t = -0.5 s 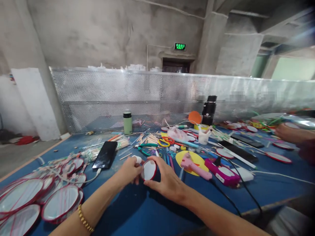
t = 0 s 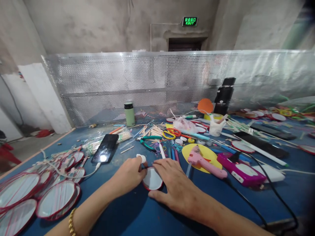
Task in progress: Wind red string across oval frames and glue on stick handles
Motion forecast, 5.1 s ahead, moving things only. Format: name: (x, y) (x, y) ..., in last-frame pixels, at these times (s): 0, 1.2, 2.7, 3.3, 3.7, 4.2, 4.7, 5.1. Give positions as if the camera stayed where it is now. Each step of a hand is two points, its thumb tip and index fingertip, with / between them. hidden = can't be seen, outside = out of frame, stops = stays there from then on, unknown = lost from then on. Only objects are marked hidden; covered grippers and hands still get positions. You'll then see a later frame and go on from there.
right hand: (149, 195)/(150, 172) (159, 147)/(158, 150) (145, 145)/(151, 149) (147, 145)/(150, 150) (150, 144)/(151, 149) (149, 146)/(151, 151) (150, 144)/(151, 150) (149, 143)/(151, 149)

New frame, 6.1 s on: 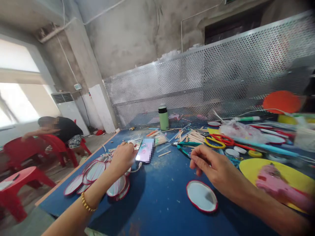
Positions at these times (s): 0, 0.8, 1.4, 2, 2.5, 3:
black smartphone with white charging cable: (145, 149) (148, 147) (131, 150) (113, 139) (114, 142) (113, 142)
left hand: (134, 148)/(134, 149) (147, 155)/(139, 140) (145, 159)/(134, 133) (134, 141)/(136, 147) (139, 147)/(135, 148) (140, 147)/(136, 148)
right hand: (191, 156)/(193, 161) (184, 144)/(185, 148) unknown

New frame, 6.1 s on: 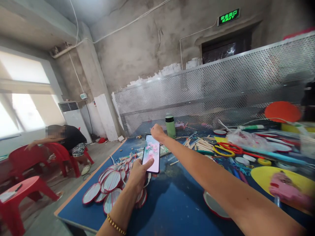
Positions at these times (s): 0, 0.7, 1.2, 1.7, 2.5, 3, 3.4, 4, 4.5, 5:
left hand: (156, 157)/(152, 160) (155, 158)/(151, 160) (155, 158)/(150, 159) (155, 157)/(151, 159) (151, 152)/(153, 159) (156, 160)/(152, 161) (155, 160)/(152, 161) (155, 159)/(152, 161) (157, 159)/(152, 161) (158, 159)/(155, 162)

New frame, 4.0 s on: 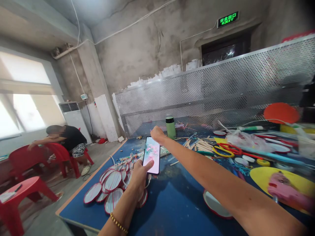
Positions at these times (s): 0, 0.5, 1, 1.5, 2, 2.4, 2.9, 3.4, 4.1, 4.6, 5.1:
black smartphone with white charging cable: (152, 155) (153, 156) (154, 157) (158, 161) (158, 163) (156, 162) stops
left hand: (156, 159)/(152, 161) (157, 159)/(153, 161) (159, 159)/(155, 162) (154, 149)/(159, 161) (157, 155)/(155, 159) (153, 152)/(151, 159) (178, 163)/(172, 151) (234, 184)/(225, 166) (220, 180)/(218, 160) (231, 189)/(233, 171) (226, 190)/(216, 177)

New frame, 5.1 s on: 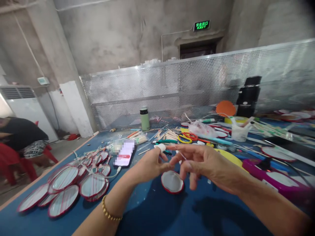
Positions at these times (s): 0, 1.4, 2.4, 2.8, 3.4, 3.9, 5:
small red-rimmed oval frame: (172, 182) (176, 170) (177, 171) (179, 175) (177, 176) (177, 174) (167, 164)
left hand: (176, 167)/(171, 157) (179, 183)/(174, 146) (179, 170)/(174, 178) (178, 173)/(174, 179) (175, 173)/(172, 177) (173, 170)/(170, 176) (163, 159)/(161, 163)
right hand: (180, 165)/(168, 149) (174, 172)/(171, 162) (170, 176)/(173, 164) (170, 181)/(169, 168) (168, 182)/(165, 162) (168, 179)/(171, 168) (179, 186)/(161, 164)

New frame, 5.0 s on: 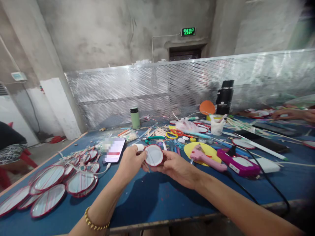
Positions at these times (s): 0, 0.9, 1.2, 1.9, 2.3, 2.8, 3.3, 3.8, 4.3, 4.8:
small red-rimmed oval frame: (154, 156) (157, 168) (157, 171) (158, 163) (158, 163) (160, 164) stops
left hand: (150, 151)/(148, 155) (154, 162)/(155, 166) (158, 160)/(152, 168) (156, 161)/(151, 165) (154, 161)/(152, 164) (155, 163)/(155, 165) stops
right hand: (163, 172)/(148, 155) (155, 159)/(156, 163) (156, 162)/(158, 166) (161, 153)/(158, 157) (159, 153)/(158, 157) (161, 156)/(159, 160) (160, 156)/(158, 159) (160, 156)/(157, 160) (160, 156)/(159, 161) (161, 156)/(160, 162)

